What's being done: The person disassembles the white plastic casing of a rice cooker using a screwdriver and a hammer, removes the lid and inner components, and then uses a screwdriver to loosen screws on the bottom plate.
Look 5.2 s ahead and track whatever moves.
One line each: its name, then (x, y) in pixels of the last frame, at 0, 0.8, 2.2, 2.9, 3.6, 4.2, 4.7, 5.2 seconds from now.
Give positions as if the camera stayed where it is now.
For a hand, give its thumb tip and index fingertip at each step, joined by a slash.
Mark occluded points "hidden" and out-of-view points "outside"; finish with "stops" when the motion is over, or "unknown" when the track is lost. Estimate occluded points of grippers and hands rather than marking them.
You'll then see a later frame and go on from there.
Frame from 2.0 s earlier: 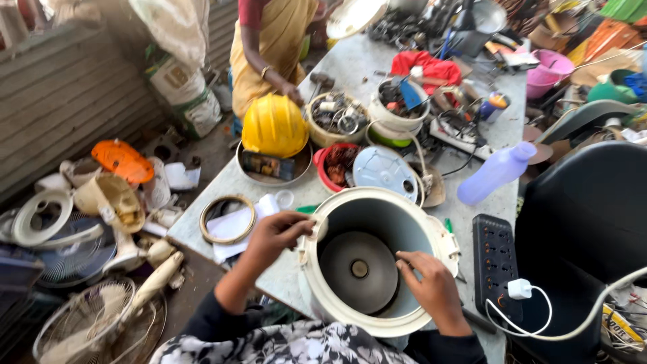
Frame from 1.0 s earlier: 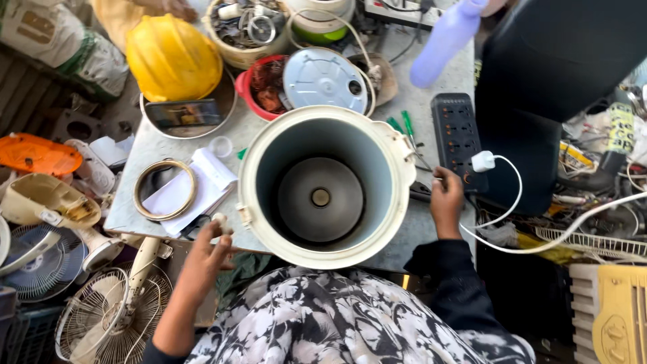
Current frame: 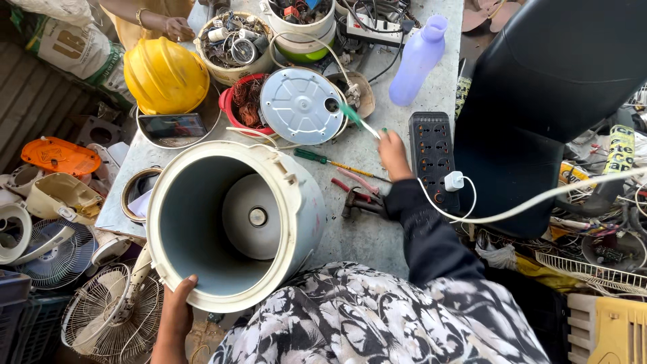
white rice cooker body: (237, 224) (231, 260) (288, 199) (305, 197) (287, 198) (283, 200) (290, 207) (295, 207)
green screwdriver with pale shaft: (360, 121) (273, 30) hidden hidden hidden hidden hidden hidden
left hand: (192, 278)/(185, 262) (176, 308)/(176, 289) (242, 252)/(201, 245) (121, 297)/(91, 301) (213, 241)/(207, 223) (209, 242)/(197, 217) (201, 244)/(188, 207) (205, 244)/(188, 205)
right hand: (378, 131)/(375, 137) (296, 48)/(284, 43) (333, 156)/(326, 140) (339, 171)/(342, 146) (270, 280)/(281, 267) (284, 242)/(303, 250) (275, 228)/(276, 204) (287, 222)/(272, 211)

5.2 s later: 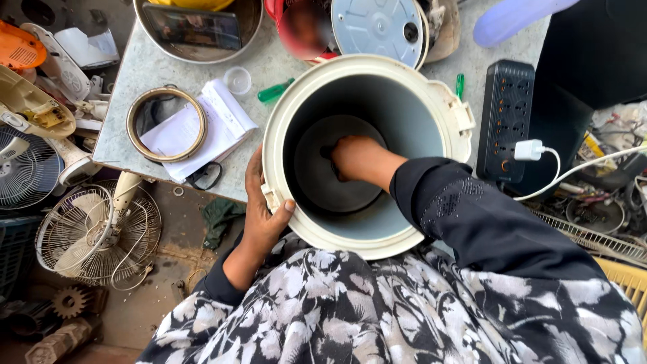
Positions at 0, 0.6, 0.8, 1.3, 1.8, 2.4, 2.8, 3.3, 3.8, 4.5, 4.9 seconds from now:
white rice cooker body: (364, 157) (372, 151) (372, 145) (368, 147) (371, 142) (332, 117) (319, 122) (309, 118) (339, 146) (353, 139) (353, 135)
left hand: (293, 200)/(259, 148) (350, 256)/(351, 208) (357, 255)/(358, 223) (367, 186)/(347, 163) (302, 123)/(292, 121) (246, 77)/(254, 95) (219, 89)/(235, 106) (206, 88)/(226, 105) (212, 113)/(242, 99) (235, 120)/(265, 113) (236, 121)/(265, 113)
right hand: (345, 171)/(326, 156) (480, 149)/(480, 144) (444, 188)/(431, 182) (442, 192)/(420, 185) (447, 202)/(441, 180) (428, 179)/(431, 144) (409, 170)/(415, 146) (373, 163)/(376, 138) (429, 177)/(440, 148) (438, 165)/(449, 136) (439, 161)/(450, 129)

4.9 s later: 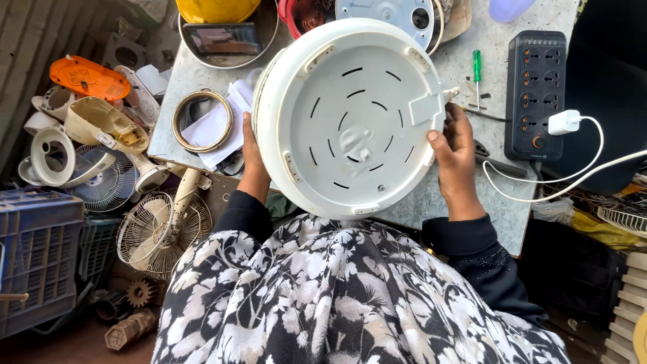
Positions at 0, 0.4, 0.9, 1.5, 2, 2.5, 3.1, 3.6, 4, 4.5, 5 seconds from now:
white rice cooker body: (350, 119) (352, 122) (351, 142) (343, 152) (330, 161) (329, 161) (332, 157) (331, 162) (341, 169) (340, 171) (317, 159)
long thin green screwdriver with yellow shaft: (477, 112) (477, 112) (477, 112) (477, 112) (477, 112) (477, 112) (477, 112) (477, 112) (450, 124) (496, 95) (531, 157)
left hand: (245, 115)/(273, 108) (247, 133)/(272, 122) (272, 178)/(290, 173) (260, 194)/(261, 175) (311, 211)/(310, 196) (311, 211)/(312, 201) (313, 206)/(315, 197) (358, 208)/(359, 200) (360, 206)/(360, 201) (355, 202)/(354, 199) (340, 196)/(338, 193)
right hand: (431, 135)/(446, 103) (439, 123)/(445, 96) (428, 116)/(428, 92) (392, 175)/(409, 156) (376, 206)/(386, 201) (380, 205)/(385, 197) (482, 151)/(482, 144) (461, 115)/(454, 106) (444, 112)/(436, 103) (463, 103)/(454, 94) (480, 102)/(458, 92)

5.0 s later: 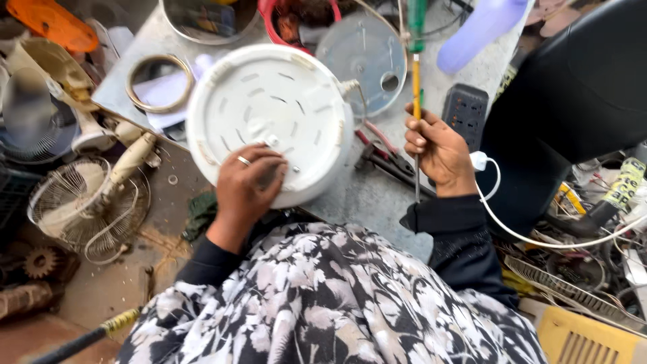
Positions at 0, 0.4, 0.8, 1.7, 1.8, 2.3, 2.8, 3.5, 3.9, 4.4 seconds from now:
white rice cooker body: (270, 125) (283, 131) (281, 134) (279, 142) (277, 141) (275, 140) (273, 145) (273, 141) stops
small green screwdriver with steel shaft: (428, 113) (428, 113) (428, 113) (428, 113) (428, 113) (428, 113) (431, 111) (345, 122) (322, 140) (310, 161)
long thin green screwdriver with yellow shaft: (417, 89) (151, 72) hidden (396, 142) (377, 139) stops
left hand: (283, 167)/(282, 163) (295, 183)/(297, 175) (298, 188)/(301, 180) (269, 154)/(261, 129) (272, 156)/(268, 137) (273, 160)/(269, 142) (272, 161)/(269, 146) (280, 158)/(275, 143) (279, 157)/(275, 143) (296, 175)/(298, 162)
right hand: (424, 121)/(409, 108) (390, 127)/(387, 104) (379, 123)/(382, 104) (408, 161)/(414, 147) (418, 137)/(425, 123) (428, 113)/(434, 99) (425, 118)/(451, 92) (360, 107)/(338, 90) (337, 125)/(322, 125) (317, 163)/(303, 160)

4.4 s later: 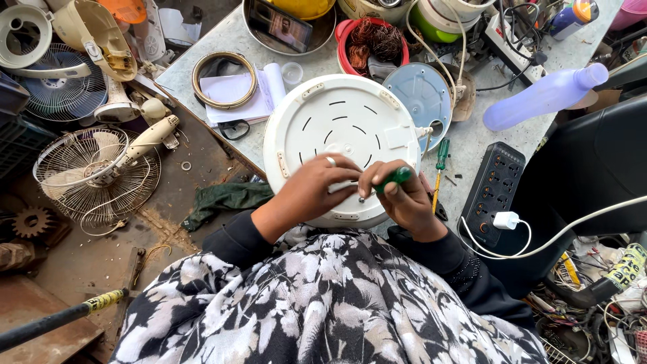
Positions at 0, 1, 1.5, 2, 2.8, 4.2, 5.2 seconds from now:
white rice cooker body: (341, 151) (344, 152) (344, 150) (342, 151) (342, 151) (363, 156) (380, 171)
small green screwdriver with steel shaft: (390, 182) (399, 200) hidden hidden hidden hidden hidden
large green screwdriver with yellow shaft: hidden hidden hidden hidden hidden (331, 57) (456, 129)
left hand: (356, 189)/(360, 178) (369, 206)/(374, 199) (367, 208)/(371, 200) (366, 207)/(369, 197) (327, 171)/(329, 154) (313, 57)/(317, 43) (466, 86)/(466, 24)
right hand: (392, 184)/(376, 179) (386, 209)/(388, 188) (402, 199)/(394, 222) (394, 184)/(381, 164) (456, 134)/(453, 134) (430, 125)/(433, 121) (394, 209)/(386, 196)

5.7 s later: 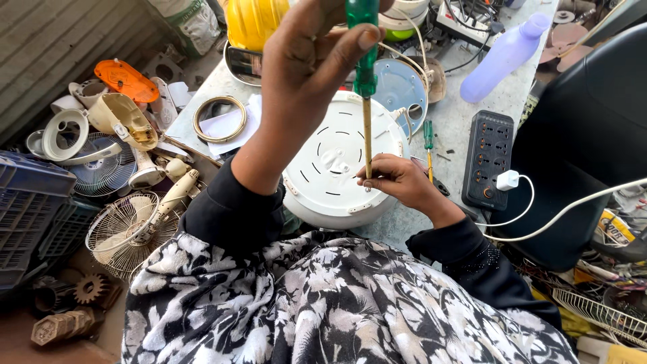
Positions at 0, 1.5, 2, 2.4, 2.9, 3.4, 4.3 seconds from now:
white rice cooker body: (342, 162) (325, 155) (325, 155) (327, 159) (326, 157) (329, 163) (328, 162)
large green screwdriver with yellow shaft: (365, 76) (415, 118) (413, 137) (429, 106) (434, 96) (425, 92) (403, 143)
left hand: (363, 41)/(360, 4) (408, 142)/(426, 117) (407, 162)/(416, 146) (385, 180)/(396, 164) (381, 184)/(390, 169) (379, 190)/(385, 176) (375, 194)/(384, 180)
right hand: (364, 187)/(360, 178) (483, 9)/(433, 28) (435, 57)/(421, 41) (451, 40)/(445, 17) (456, 12)/outside (442, 20)/(428, 41) (508, 73)/(450, 89)

